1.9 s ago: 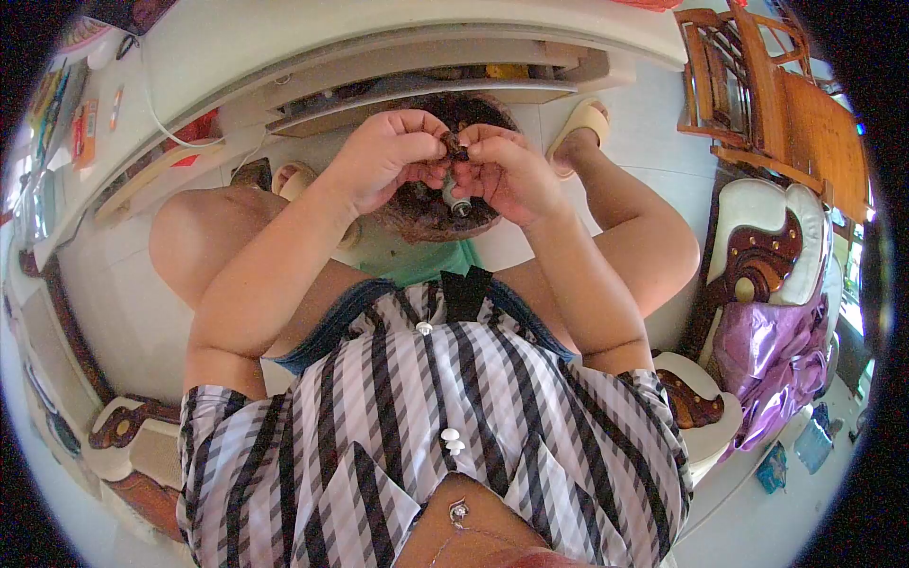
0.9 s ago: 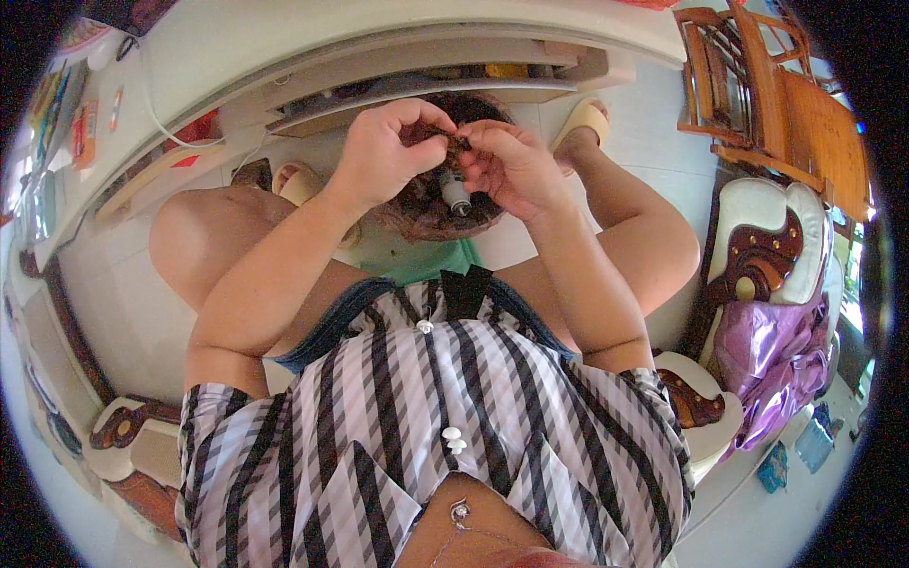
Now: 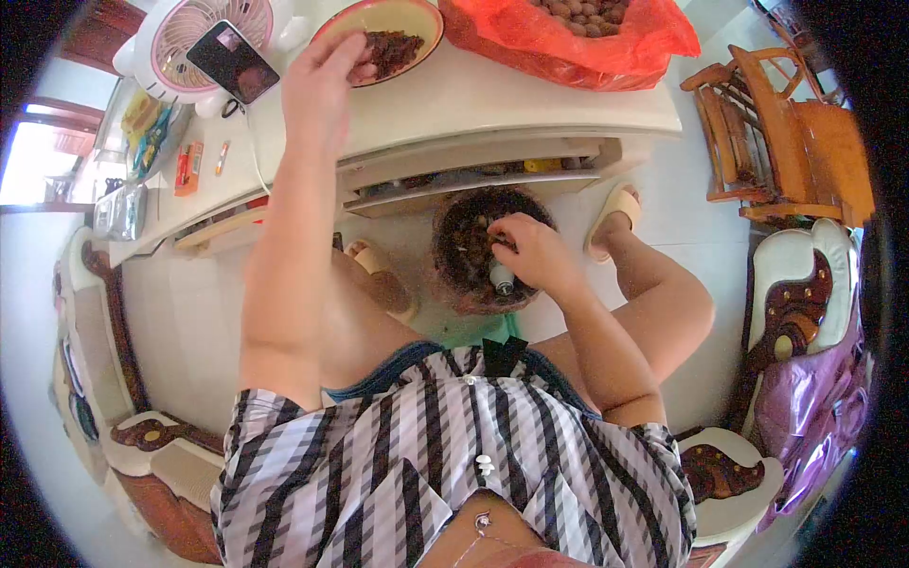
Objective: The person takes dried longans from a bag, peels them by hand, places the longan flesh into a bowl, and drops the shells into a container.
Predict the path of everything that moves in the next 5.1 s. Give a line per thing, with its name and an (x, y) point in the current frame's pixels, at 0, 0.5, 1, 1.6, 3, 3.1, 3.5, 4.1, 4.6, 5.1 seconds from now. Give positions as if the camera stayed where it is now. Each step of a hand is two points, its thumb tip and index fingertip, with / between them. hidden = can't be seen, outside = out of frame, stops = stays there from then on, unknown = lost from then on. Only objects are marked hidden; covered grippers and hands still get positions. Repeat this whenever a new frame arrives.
left hand: (353, 43)/(359, 32) (498, 210)/(508, 201) (540, 284)/(547, 229) (515, 241)/(527, 213) (498, 207)/(504, 209) (494, 204)/(503, 205) (494, 205)/(503, 197) (500, 212)/(509, 203) (507, 218)/(507, 209) (506, 224)/(506, 211)
right hand: (500, 248)/(498, 233) (616, 105)/(612, 89) outside (488, 242)/(485, 237) (507, 229)/(504, 209) (509, 228)/(504, 207) (517, 231)/(517, 206) (517, 227)/(519, 211) stops

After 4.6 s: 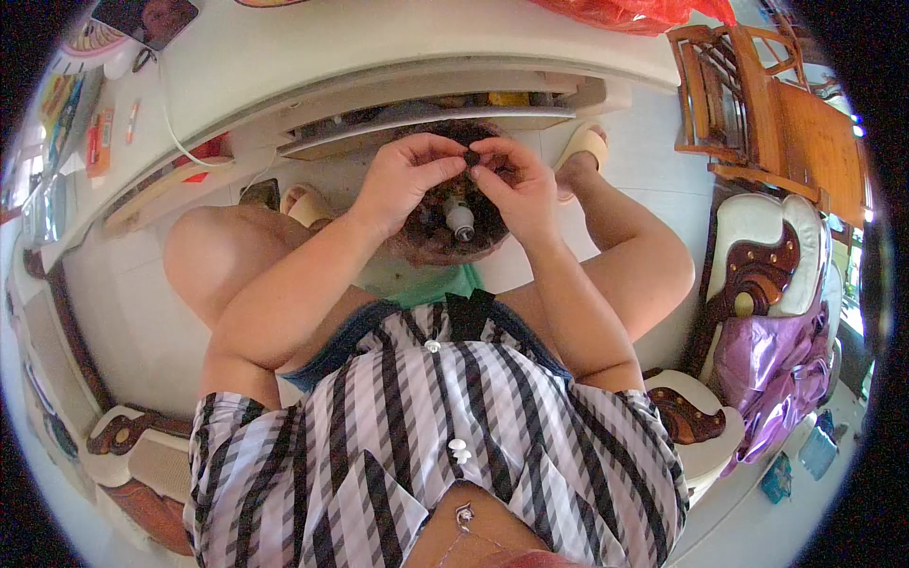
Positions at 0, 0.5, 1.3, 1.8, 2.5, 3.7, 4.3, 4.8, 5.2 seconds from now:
dried longan: (472, 158) (466, 159) (463, 174) (466, 168) (463, 172) (470, 166) (466, 173) (468, 170) (461, 179)
left hand: (460, 163)/(461, 152) (460, 169)/(459, 153) (452, 180)/(450, 173) (457, 178)/(457, 167) (450, 180)/(447, 167) (459, 176)/(454, 163) (452, 179)/(453, 166) (460, 176)/(459, 164) (451, 185)/(452, 175)
right hand: (476, 172)/(478, 151) (476, 173)/(480, 159) (471, 182)/(474, 170) (474, 180)/(475, 163) (473, 179)/(472, 165) (473, 179)/(477, 156) (471, 186)/(472, 163) (476, 181)/(477, 164) (472, 193)/(471, 169)

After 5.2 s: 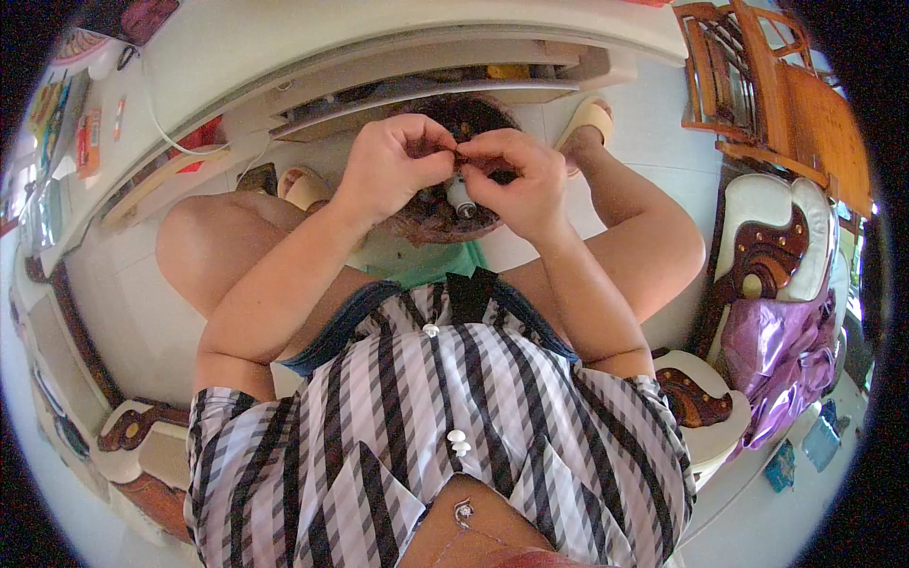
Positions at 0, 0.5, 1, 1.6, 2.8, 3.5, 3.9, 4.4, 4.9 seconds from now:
left hand: (448, 161)/(449, 151) (451, 163)/(452, 152) (451, 152)/(455, 142) (449, 164)/(451, 147) (446, 156)/(449, 145) (453, 158)/(448, 145) (447, 154)/(449, 141) (451, 149)/(452, 130) (449, 151)/(452, 139)
right hand: (470, 169)/(469, 143) (469, 168)/(466, 149) (474, 158)/(473, 143) (464, 162)/(469, 147) (474, 146)/(465, 145) (465, 163)/(470, 137) (473, 151)/(465, 145) (469, 147)/(468, 138) (466, 155)/(471, 145)

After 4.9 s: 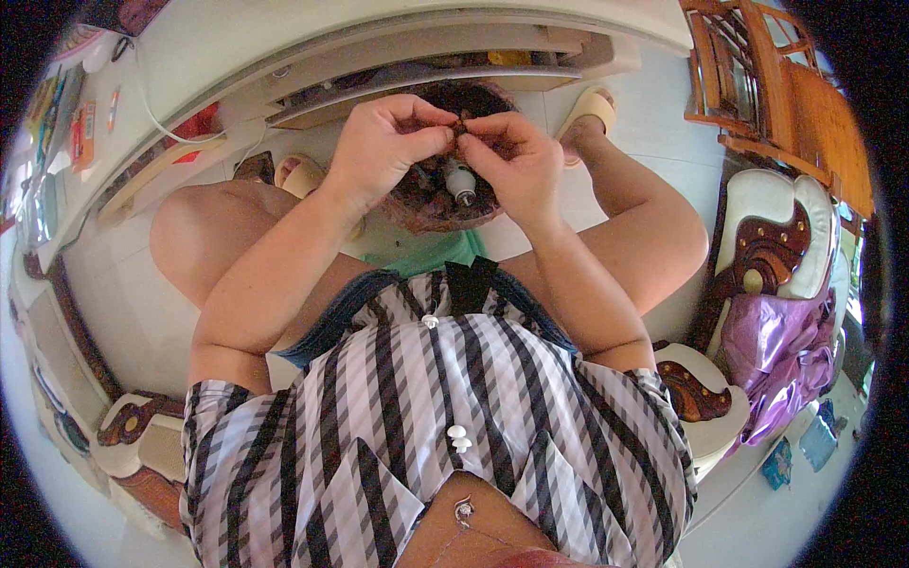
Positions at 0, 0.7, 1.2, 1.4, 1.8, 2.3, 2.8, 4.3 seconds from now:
left hand: (447, 136)/(450, 124) (448, 144)/(447, 124) (453, 144)/(451, 127) (449, 145)/(446, 131) (444, 140)/(446, 121) (444, 137)/(442, 125) (443, 138)/(444, 121) (383, 66)/(393, 63)
right hand: (464, 140)/(469, 130) (466, 130)/(460, 133) (472, 126)/(464, 132) (469, 129)/(459, 134) (471, 125)/(461, 125) (465, 143)/(464, 125) (467, 138)/(464, 124) (453, 158)/(446, 139)

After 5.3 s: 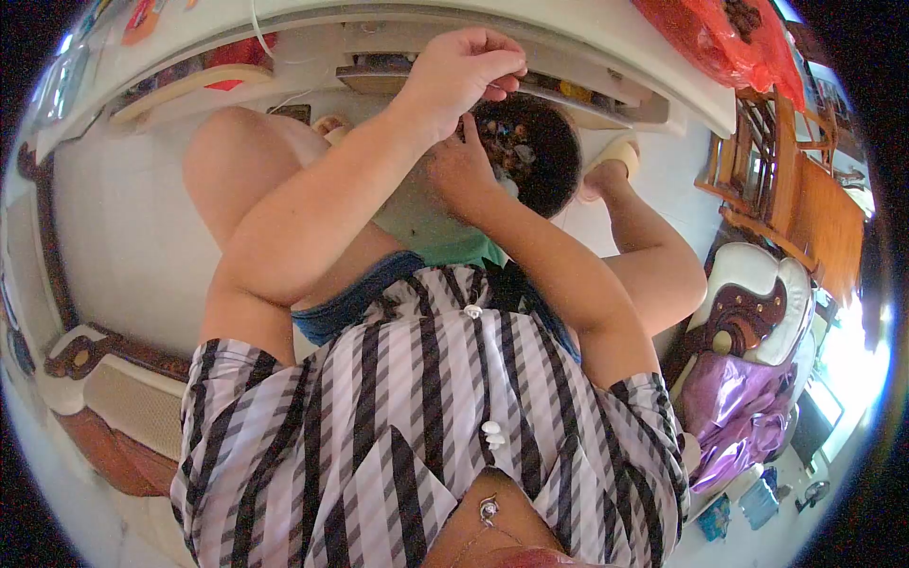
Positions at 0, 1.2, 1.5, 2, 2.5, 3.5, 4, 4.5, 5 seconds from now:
dried longan: hidden hidden hidden (472, 149) (523, 110) (541, 111) (545, 93) hidden hidden
left hand: (520, 55)/(521, 59) (444, 137)/(452, 142) (447, 134)/(454, 140) (427, 127)/(423, 128) (516, 101)/(523, 107) (537, 109)/(543, 88) (538, 76)/(551, 65) (527, 47)/(536, 52) (529, 90)/(542, 83)
right hand: (436, 172)/(428, 150) (449, 173)/(458, 147) (461, 162)/(467, 150) (482, 157)/(481, 144) (533, 122)/(535, 112) (550, 126)/(553, 113) (556, 98)/(558, 94) outside unknown

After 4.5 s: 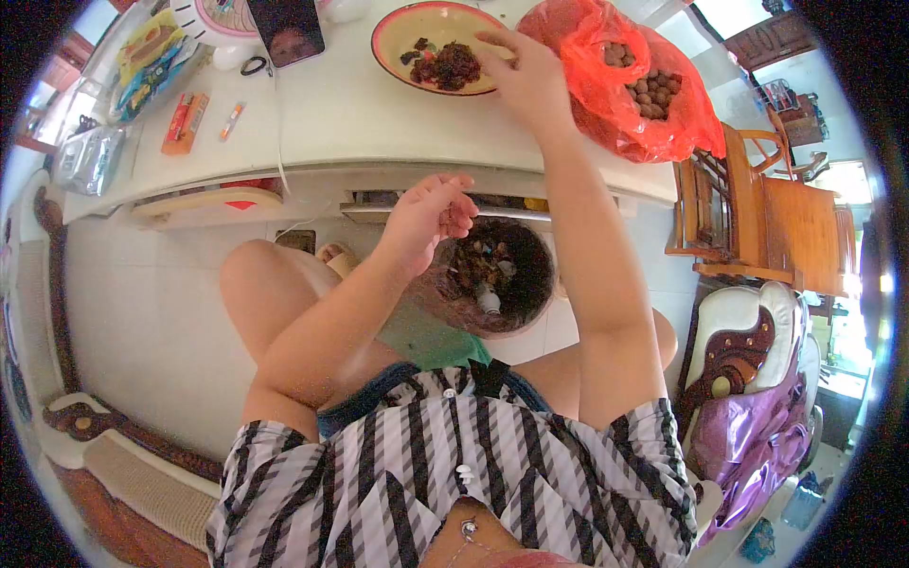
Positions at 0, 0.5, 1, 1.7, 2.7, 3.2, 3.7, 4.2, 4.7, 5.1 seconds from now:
left hand: (456, 182)/(467, 183) (465, 217)/(476, 208) (477, 234)/(485, 228) (502, 255)/(509, 240) (503, 267)/(511, 244) (501, 257)/(505, 249) (494, 242)/(500, 240) stops
right hand: (487, 53)/(488, 36) (689, 66)/(685, 63) (634, 76)/(631, 66) (532, 235)/(513, 254) (515, 249)/(499, 257) (512, 258)/(505, 254) (519, 257)/(515, 245) (525, 258)/(525, 246) (519, 265)/(516, 251) (519, 264)/(517, 252)

